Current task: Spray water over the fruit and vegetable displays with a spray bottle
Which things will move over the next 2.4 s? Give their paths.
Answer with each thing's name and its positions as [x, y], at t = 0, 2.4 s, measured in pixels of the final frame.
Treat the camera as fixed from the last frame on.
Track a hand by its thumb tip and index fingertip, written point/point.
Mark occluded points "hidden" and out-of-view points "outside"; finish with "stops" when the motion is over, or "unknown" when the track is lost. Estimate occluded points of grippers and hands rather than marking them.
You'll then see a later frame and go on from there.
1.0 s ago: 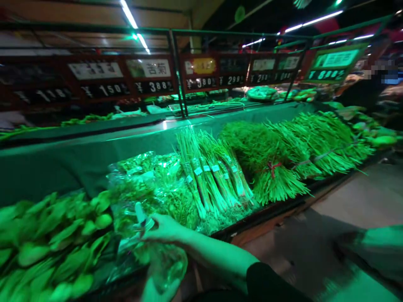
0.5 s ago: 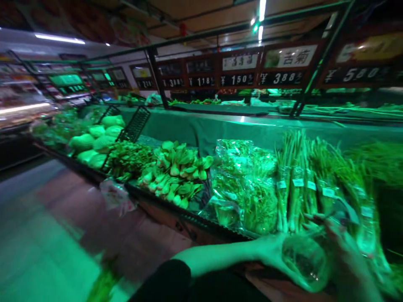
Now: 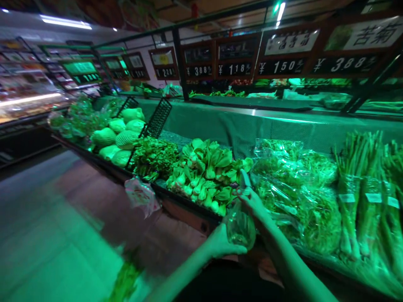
clear spray bottle: [241, 220] [101, 201]
left hand: [240, 252]/[235, 218] [92, 214]/[107, 200]

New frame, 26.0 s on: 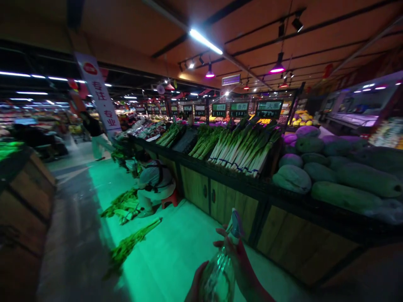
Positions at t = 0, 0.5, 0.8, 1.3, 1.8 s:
clear spray bottle: [221, 268] [213, 199] [203, 185] [192, 172] [206, 170]
left hand: [219, 280]/[216, 259] [211, 212]/[208, 201] [200, 194]/[198, 189] [191, 175]/[190, 176] [204, 173]/[205, 174]

